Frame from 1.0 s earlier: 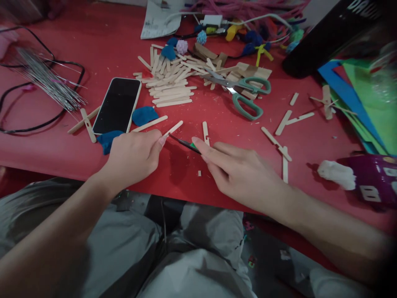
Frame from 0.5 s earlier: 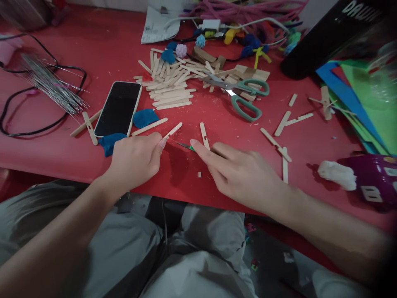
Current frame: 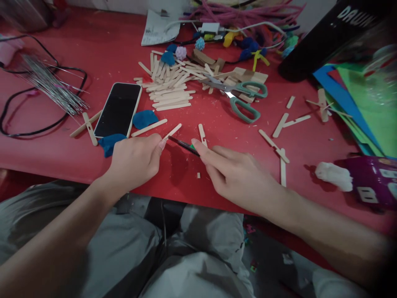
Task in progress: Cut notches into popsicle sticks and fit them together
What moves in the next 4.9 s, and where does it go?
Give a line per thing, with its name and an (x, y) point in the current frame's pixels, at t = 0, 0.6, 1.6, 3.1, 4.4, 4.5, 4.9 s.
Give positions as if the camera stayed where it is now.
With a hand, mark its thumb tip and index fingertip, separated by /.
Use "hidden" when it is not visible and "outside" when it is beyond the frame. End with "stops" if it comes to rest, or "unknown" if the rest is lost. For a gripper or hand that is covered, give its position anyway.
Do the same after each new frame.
green utility knife: (198, 153) (199, 154) (200, 155) (202, 155) (202, 155) (202, 156) (220, 145)
right hand: (213, 161)/(193, 142) (212, 162)/(192, 142) (211, 162)/(192, 144) (210, 161)/(194, 143) (210, 163)/(192, 144) (210, 163)/(192, 145) (218, 148)/(205, 132)

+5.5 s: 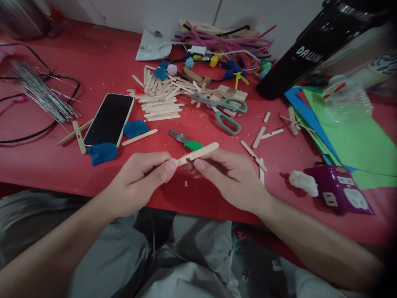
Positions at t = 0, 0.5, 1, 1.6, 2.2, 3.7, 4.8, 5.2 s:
notched popsicle stick: (191, 156) (213, 167) (219, 175) (216, 174) (213, 168) (213, 168) (205, 168) (204, 168)
crumpled white tissue: hidden (167, 195) (171, 198) (171, 195) (175, 193) hidden hidden hidden
left hand: (175, 163)/(158, 185) (192, 168)/(169, 192) (199, 177)/(198, 194) (200, 172)/(193, 195) (200, 171)/(186, 197) (200, 171)/(188, 196) (198, 175)/(179, 197) (194, 175)/(176, 194)
right hand: (195, 163)/(185, 166) (207, 173)/(194, 180) (209, 180)/(196, 177) (208, 178)/(193, 171) (208, 174)/(195, 172) (207, 174)/(200, 177) (204, 175)/(196, 173) (206, 174)/(201, 172)

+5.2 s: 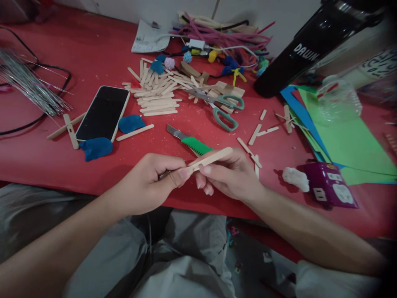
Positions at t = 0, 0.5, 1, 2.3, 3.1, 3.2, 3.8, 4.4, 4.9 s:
notched popsicle stick: (201, 164) (199, 153) (170, 143) (149, 144) (152, 145) (152, 144) (152, 145) (152, 144) (154, 147)
green utility knife: (198, 147) (198, 147) (202, 148) (196, 155) (194, 155) (194, 155) (195, 156) (194, 156) (189, 162)
crumpled white tissue: hidden (170, 183) (140, 157) hidden hidden hidden hidden hidden hidden
left hand: (191, 171)/(172, 190) (191, 158)/(181, 180) (161, 146)/(158, 156) (146, 127)/(133, 147) (147, 127)/(131, 147) (147, 127)/(130, 146) (147, 128)/(128, 145) (147, 128)/(130, 146) (146, 129)/(135, 147)
right hand: (203, 170)/(198, 168) (200, 159)/(196, 163) (196, 152)/(201, 141) (193, 160)/(186, 158) (193, 162)/(181, 153) (193, 162)/(180, 153) (194, 161)/(182, 154) (194, 163)/(181, 149) (194, 170)/(176, 147)

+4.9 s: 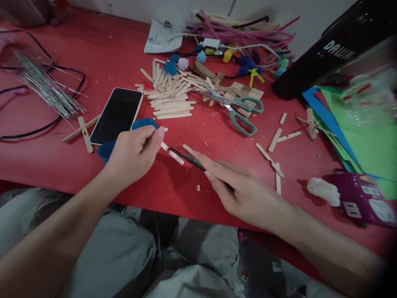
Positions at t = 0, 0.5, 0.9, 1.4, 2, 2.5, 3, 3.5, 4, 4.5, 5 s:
green utility knife: (208, 170) (208, 171) (207, 171) (207, 170) (210, 171) (219, 169) (222, 167) (227, 165) (230, 163) (232, 164) (235, 164)
left hand: (162, 132)/(150, 152) (162, 133)/(151, 153) (162, 133)/(147, 152) (162, 133)/(149, 152) (162, 134)/(147, 154) (163, 136)/(157, 157) (162, 135)/(153, 157) (162, 135)/(154, 157) (164, 138)/(151, 158) (166, 140)/(153, 159) (166, 140)/(148, 158)
right hand: (212, 178)/(192, 152) (211, 177)/(192, 153) (211, 177)/(192, 151) (210, 176)/(192, 154) (212, 175)/(192, 155) (213, 169)/(201, 155) (215, 168)/(206, 158) (221, 166)/(212, 157) (222, 164)/(214, 159) (223, 165)/(212, 158) (226, 164)/(214, 158)

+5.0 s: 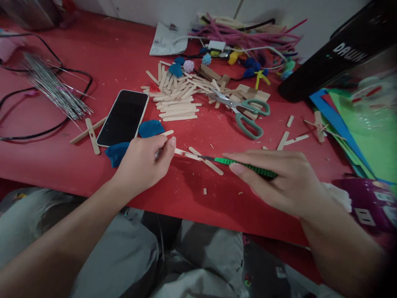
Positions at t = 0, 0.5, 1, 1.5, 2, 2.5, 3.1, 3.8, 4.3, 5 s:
notched popsicle stick: (184, 153) (176, 151) (182, 150) (193, 160) (185, 147) (190, 139) (192, 136) (194, 139) (192, 138) (191, 142)
green utility knife: (244, 167) (262, 157) (237, 164) (238, 161) (235, 168) (232, 173) (230, 172) (237, 176) (232, 172) (226, 171)
crumpled white tissue: hidden hidden hidden (165, 162) hidden hidden (171, 172) (168, 173) hidden hidden
left hand: (173, 142)/(155, 160) (168, 140)/(150, 157) (174, 140)/(167, 159) (185, 160)/(160, 169) (175, 153)/(170, 163) (179, 149)/(179, 163) (180, 148)/(180, 164) (182, 147)/(175, 171) (181, 152)/(173, 169) (182, 154)/(174, 168)
right hand: (234, 167)/(221, 161) (249, 159)/(241, 156) (233, 167)/(218, 159) (234, 169)/(227, 165) (226, 172)/(220, 164) (226, 175)/(217, 173) (225, 176)/(218, 175) (229, 183)/(216, 171) (225, 177)/(212, 167) (220, 175)/(208, 172)

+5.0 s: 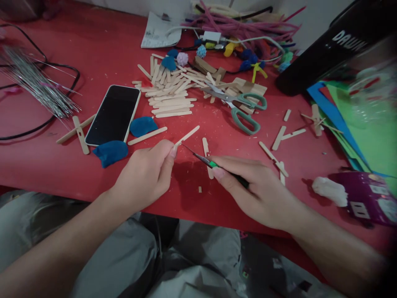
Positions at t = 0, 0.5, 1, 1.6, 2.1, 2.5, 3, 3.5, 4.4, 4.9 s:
notched popsicle stick: (184, 139) (183, 136) (178, 157) (177, 160) (187, 166) stops
green utility knife: (221, 169) (224, 167) (226, 159) (251, 152) (264, 162) (276, 182) (265, 198) (261, 216) (259, 219) (266, 186)
crumpled white tissue: hidden hidden hidden (146, 166) (164, 173) (167, 174) hidden hidden hidden (164, 166)
left hand: (174, 153)/(167, 167) (173, 148)/(164, 164) (167, 156)/(154, 168) (159, 161)/(154, 163) (174, 171)/(168, 172) (175, 172)/(175, 167) (173, 170)/(172, 168) (172, 169)/(167, 167) (173, 169)/(168, 168) (183, 184)/(183, 155)
right hand: (214, 173)/(202, 171) (216, 168)/(217, 182) (218, 162)/(214, 160) (268, 138)/(230, 121) (227, 154)/(216, 146) (214, 167)/(209, 165) (209, 175)/(203, 180) (209, 185)/(202, 190) (211, 187)/(204, 194) (212, 177)/(202, 174)

